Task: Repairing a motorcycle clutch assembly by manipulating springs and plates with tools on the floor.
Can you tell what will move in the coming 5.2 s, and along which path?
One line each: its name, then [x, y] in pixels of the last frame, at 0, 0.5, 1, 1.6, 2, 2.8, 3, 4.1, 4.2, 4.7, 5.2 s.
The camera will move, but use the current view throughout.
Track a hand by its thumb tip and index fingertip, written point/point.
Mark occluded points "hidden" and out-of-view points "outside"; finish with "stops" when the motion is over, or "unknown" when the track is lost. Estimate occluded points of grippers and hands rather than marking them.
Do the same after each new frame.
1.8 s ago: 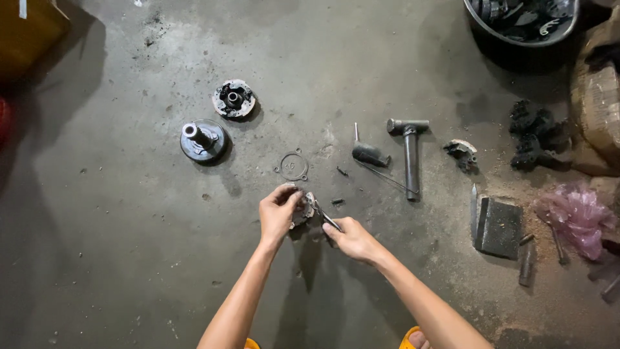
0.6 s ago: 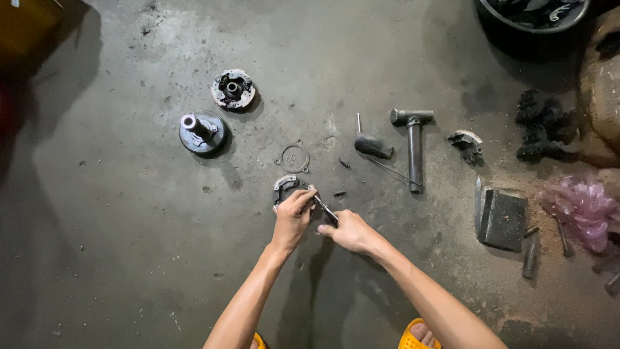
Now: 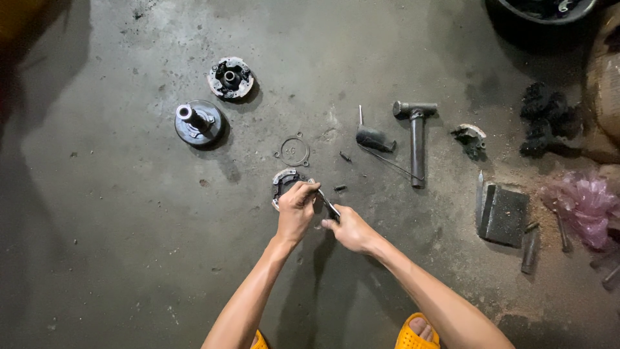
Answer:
three-shoe clutch plate: [293, 191] [291, 190] [291, 190] [299, 199] [294, 205] [293, 199] stops
dark-handled pliers: [330, 208] [346, 197] [374, 206] [332, 213] stops
small dark coil spring: [345, 156] [345, 156] [329, 167] [307, 182] [309, 196] hidden hidden hidden hidden hidden hidden
small dark coil spring: hidden [335, 172] [337, 178] [339, 186] stops
left hand: [314, 192]/[321, 188] [332, 176]/[337, 171] [340, 164]/[343, 163] [300, 185]/[301, 175] [307, 202]/[311, 196] [312, 203]/[319, 198] [311, 203]/[320, 201] [298, 192]/[296, 186] [299, 193]/[298, 182] [306, 196]/[304, 185] [311, 206]/[317, 200]
right hand: [321, 226]/[330, 228] [344, 207]/[348, 220] [374, 206]/[363, 218] [328, 218]/[338, 234] [323, 226]/[338, 242] [321, 233]/[332, 240] [320, 237]/[325, 240] [328, 223]/[329, 239] [328, 221]/[332, 239] stops

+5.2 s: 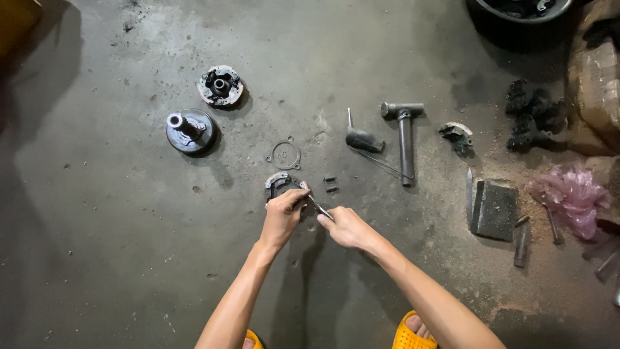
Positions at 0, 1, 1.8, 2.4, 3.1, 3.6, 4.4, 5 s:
dark-handled pliers: [323, 210] [321, 213] [328, 190] [324, 188] [332, 196] [317, 199] [336, 201] [306, 172]
small dark coil spring: [331, 189] [331, 189] [331, 189] [331, 189] [331, 189] [331, 189] [321, 205] [270, 218]
left hand: [305, 201]/[310, 195] [306, 198]/[315, 193] [294, 194]/[295, 186] [267, 216]/[266, 211] [298, 201]/[295, 202] [297, 206]/[298, 203] [315, 213]/[322, 203] [271, 227]/[272, 223]
right hand: [322, 219]/[331, 234] [314, 230]/[317, 230] [318, 204]/[320, 208] [320, 199]/[322, 206] [328, 203]/[326, 209] [318, 203]/[323, 208] [334, 212]/[336, 206] [305, 181]/[312, 182]

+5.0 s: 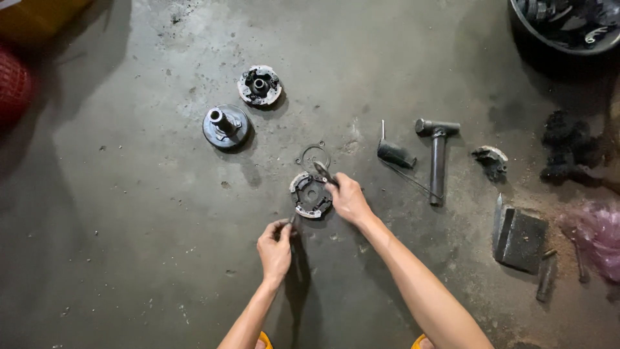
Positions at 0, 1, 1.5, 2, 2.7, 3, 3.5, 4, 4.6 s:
three-shoe clutch plate: [312, 195] [327, 200] [322, 199] [326, 198] [328, 206] [334, 198] [336, 199] [336, 199] [350, 216]
dark-handled pliers: [328, 177] [356, 210] [370, 186] [355, 198] [356, 218] [378, 213] [371, 209] [390, 205] [390, 205]
thin metal rod: [414, 181] [414, 181] [414, 181] [414, 181] [414, 181] [414, 181] [414, 181] [407, 179] [370, 215]
small dark coil spring: [359, 190] [359, 190] [358, 191] [344, 206] hidden hidden hidden hidden hidden
left hand: [288, 227]/[289, 224] [323, 212]/[328, 210] [309, 213]/[313, 207] [335, 215]/[342, 210] [308, 212]/[307, 207] [336, 213]/[338, 212] [336, 211]/[339, 210] [342, 229]/[325, 179] [328, 218]/[319, 196]
right hand: [327, 187]/[333, 188] [352, 221]/[350, 226] [357, 199]/[362, 187] [347, 208]/[348, 214] [351, 225]/[352, 231] [369, 220]/[366, 226] [357, 211]/[353, 213] [408, 191]/[413, 180] [375, 218]/[380, 219]

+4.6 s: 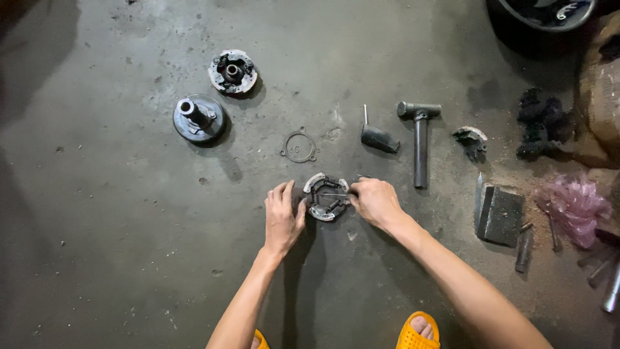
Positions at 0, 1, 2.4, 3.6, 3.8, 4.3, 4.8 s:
thin metal rod: [347, 195] [339, 208] [333, 212] [360, 199] [357, 198] [348, 194] [348, 203]
left hand: [304, 202]/[293, 180] [322, 205]/[314, 185] [316, 203]/[312, 192] [329, 216]/[307, 194] [334, 226]/[313, 205] [323, 203]/[318, 185] [320, 211]/[315, 191]
right hand: [351, 197]/[356, 197] [346, 210]/[347, 212] [335, 214]/[332, 214] [362, 198]/[365, 196] [351, 198]/[357, 198] [347, 196]/[349, 198] [347, 204]/[349, 207]

